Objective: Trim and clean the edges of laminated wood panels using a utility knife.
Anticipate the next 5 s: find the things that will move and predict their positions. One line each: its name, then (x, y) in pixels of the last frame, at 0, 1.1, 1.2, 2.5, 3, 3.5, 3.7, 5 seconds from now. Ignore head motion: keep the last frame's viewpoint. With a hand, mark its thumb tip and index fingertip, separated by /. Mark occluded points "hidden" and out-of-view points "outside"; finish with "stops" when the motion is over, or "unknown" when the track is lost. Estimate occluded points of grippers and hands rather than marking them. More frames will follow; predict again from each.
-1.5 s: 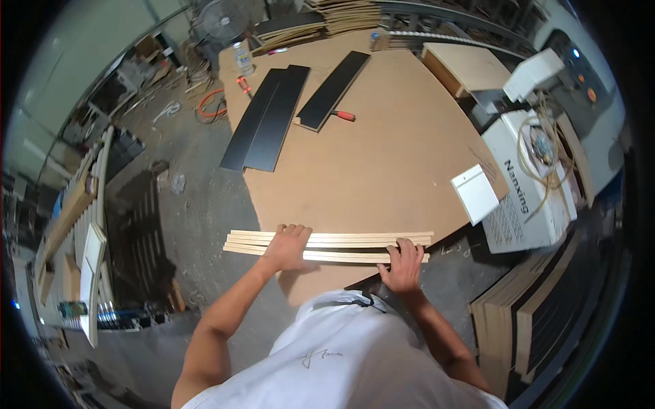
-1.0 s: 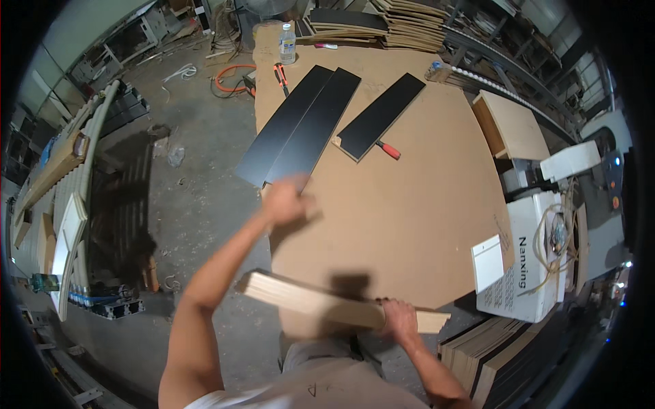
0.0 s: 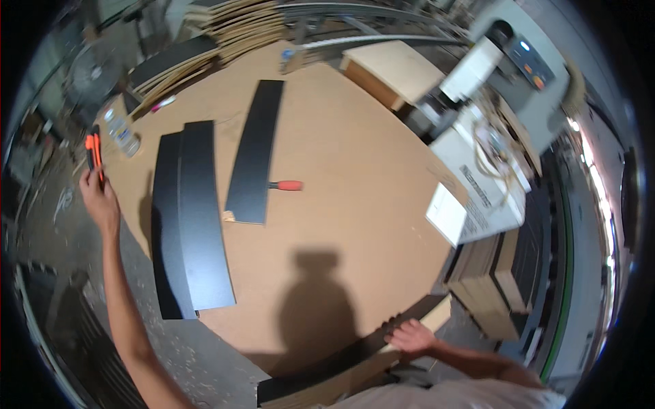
stack of black laminated wood panels: (353, 363) (352, 334) (352, 334) (396, 308) (411, 320) (415, 320) (413, 319) (423, 320)
orange and black utility knife: (95, 153) hidden hidden (452, 324) (428, 331) (425, 328) (425, 330) (420, 307)
left hand: (103, 186)/(102, 172) (330, 362)/(336, 329) (328, 361)/(336, 329) (384, 322)/(392, 297) (417, 328)/(425, 300) (424, 325)/(431, 301) (423, 326)/(426, 303) (423, 329)/(429, 307)
right hand: (398, 352)/(388, 339) (348, 336)/(344, 325) (348, 337)/(345, 326) (466, 323)/(458, 331) (441, 334)/(432, 337) (436, 335)/(427, 337) (436, 336)/(427, 336) (437, 311)/(424, 311)

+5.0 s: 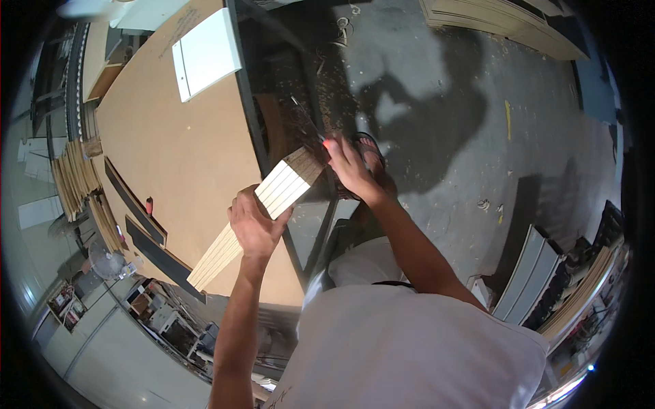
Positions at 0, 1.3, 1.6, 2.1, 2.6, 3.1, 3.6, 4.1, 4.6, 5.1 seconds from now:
stack of black laminated wood panels: (256, 217) (257, 211) (253, 215) (241, 220) (114, 296) (167, 288) (225, 293) (275, 261) (253, 257) (244, 253)
orange and black utility knife: (322, 141) (323, 137) (337, 154) (410, 170) (382, 164) (352, 170) (326, 183) (303, 198) (306, 196) (346, 169)
left hand: (291, 207)/(259, 188) (290, 207)/(262, 190) (291, 204)/(262, 187) (278, 210)/(241, 198) (130, 329)/(115, 293) (170, 354)/(148, 306) (204, 340)/(193, 312) (256, 300)/(257, 285) (231, 279)/(236, 307) (268, 243)/(240, 235)
right hand: (330, 141)/(326, 146) (318, 133)/(313, 142) (322, 157)/(322, 159) (396, 173)/(396, 173) (371, 166)/(371, 165) (353, 145)/(335, 163) (325, 201)/(311, 172) (289, 210)/(302, 203) (273, 175)/(284, 190) (332, 165)/(334, 168)

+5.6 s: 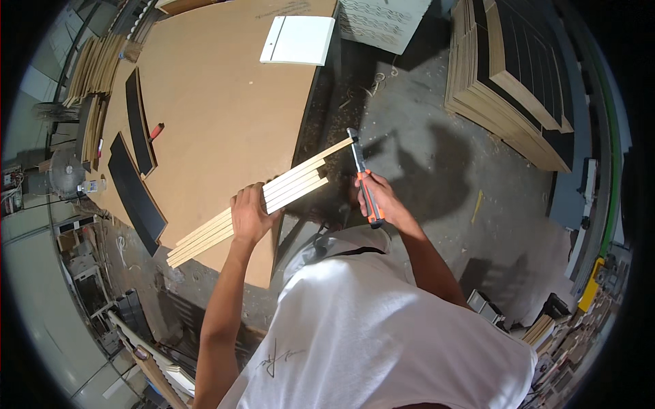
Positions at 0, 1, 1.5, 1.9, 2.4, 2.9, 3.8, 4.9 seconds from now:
stack of black laminated wood panels: (256, 207) (245, 213) (259, 203) (254, 206) (259, 204) (262, 203) (246, 211) (231, 225)
orange and black utility knife: (364, 182) (331, 201) (333, 175) (308, 149) (330, 206) (328, 198) (334, 165) (269, 188)
left hand: (279, 211)/(264, 186) (293, 201)/(272, 178) (290, 206)/(270, 182) (290, 208)/(269, 182) (286, 211)/(268, 183) (285, 212)/(266, 186) (296, 205)/(266, 172) (280, 219)/(271, 204)
right hand: (364, 174)/(358, 186) (326, 200)/(327, 209) (327, 160)/(325, 172) (298, 151)/(297, 166) (330, 212)/(327, 210) (327, 205)/(325, 203) (319, 165)/(325, 170) (298, 180)/(293, 170)

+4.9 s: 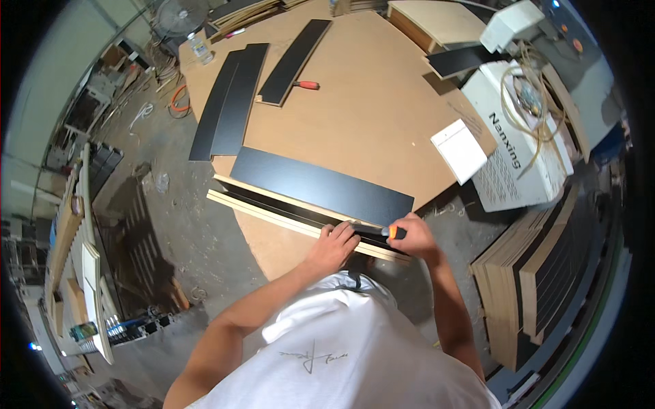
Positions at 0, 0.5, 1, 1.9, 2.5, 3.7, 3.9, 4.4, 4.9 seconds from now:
stack of black laminated wood panels: (307, 218) (294, 234) (299, 228) (312, 203) (322, 194) (323, 210) (323, 209) (321, 209) (323, 204)
orange and black utility knife: (387, 232) (352, 192) (294, 80) (408, 149) stops
black laminated wood panel: (302, 208) (292, 178) (256, 104) (302, 54) stops
left hand: (350, 252)/(358, 237) (332, 261)/(339, 250) (347, 247)/(348, 246) (353, 221)/(353, 209) (254, 170)/(236, 166) (250, 197)/(238, 191) (245, 194)/(237, 191) (235, 183)/(238, 190) (236, 175)/(241, 182)
right hand: (392, 240)/(393, 230) (381, 193)/(375, 186) (311, 75)/(305, 72) (421, 165)/(428, 163) (406, 216)/(413, 210) (412, 227)/(418, 224) (413, 225)/(420, 224) (413, 224)/(419, 219) (438, 203)/(433, 201)

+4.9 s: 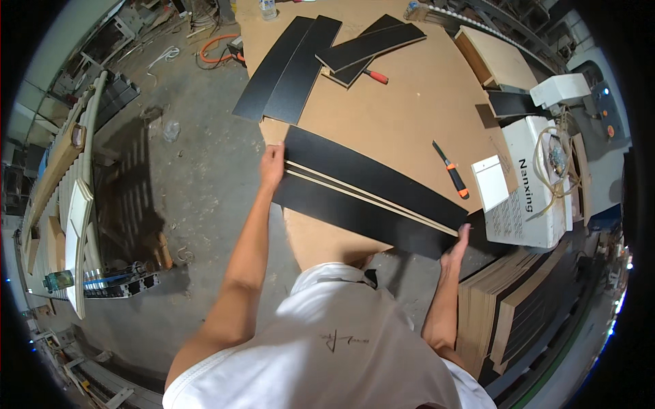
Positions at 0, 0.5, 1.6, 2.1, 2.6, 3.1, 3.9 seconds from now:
stack of black laminated wood panels: (368, 199) (363, 221) (402, 239) (482, 326) (524, 359) (511, 408) outside
left hand: (284, 146)/(283, 154) (240, 174)/(262, 168) (360, 225)/(357, 207) (456, 302)/(460, 292) (518, 349)/(521, 333) (519, 383)/(511, 382) (490, 394)/(483, 395)
right hand: (467, 225)/(459, 221) (476, 244)/(456, 234) (370, 339)/(358, 335) (390, 354)/(382, 348) (446, 377)/(441, 372) (477, 399)/(469, 399) outside

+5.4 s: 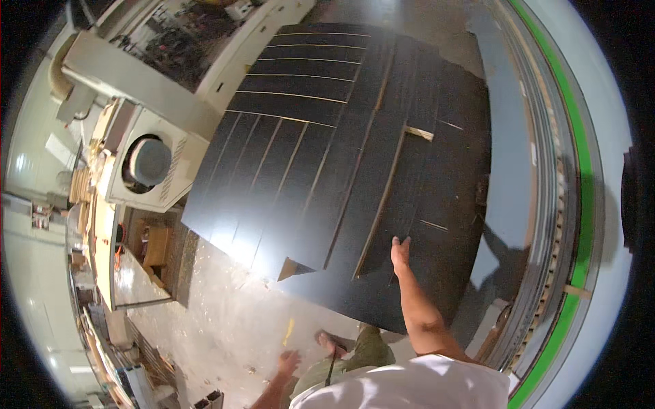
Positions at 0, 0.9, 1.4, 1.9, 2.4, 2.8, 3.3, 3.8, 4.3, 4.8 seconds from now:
stack of black laminated wood panels: (394, 204) (393, 223) (393, 223) hidden hidden hidden hidden hidden hidden hidden
black laminated wood panel: (92, 204) (92, 204) (92, 204) (92, 204) (92, 204) (92, 204) (107, 209) (110, 217) (111, 231) (109, 231)
left hand: (297, 351)/(297, 353) (295, 395)/(301, 397) (241, 366)/(247, 364) (205, 366)/(211, 366) (212, 357)/(214, 357) (137, 339)/(140, 339) (105, 296)/(107, 297) (100, 248)/(95, 247) (96, 246)/(93, 246) (102, 242)/(97, 242)
right hand: (396, 237)/(408, 237) (395, 270)/(388, 274) (322, 328)/(332, 328) (220, 300)/(227, 297) (148, 285)/(152, 284) (117, 253)/(121, 252) (109, 209)/(115, 210) (108, 219)/(115, 218) (114, 233)/(120, 231) (111, 232)/(117, 231)

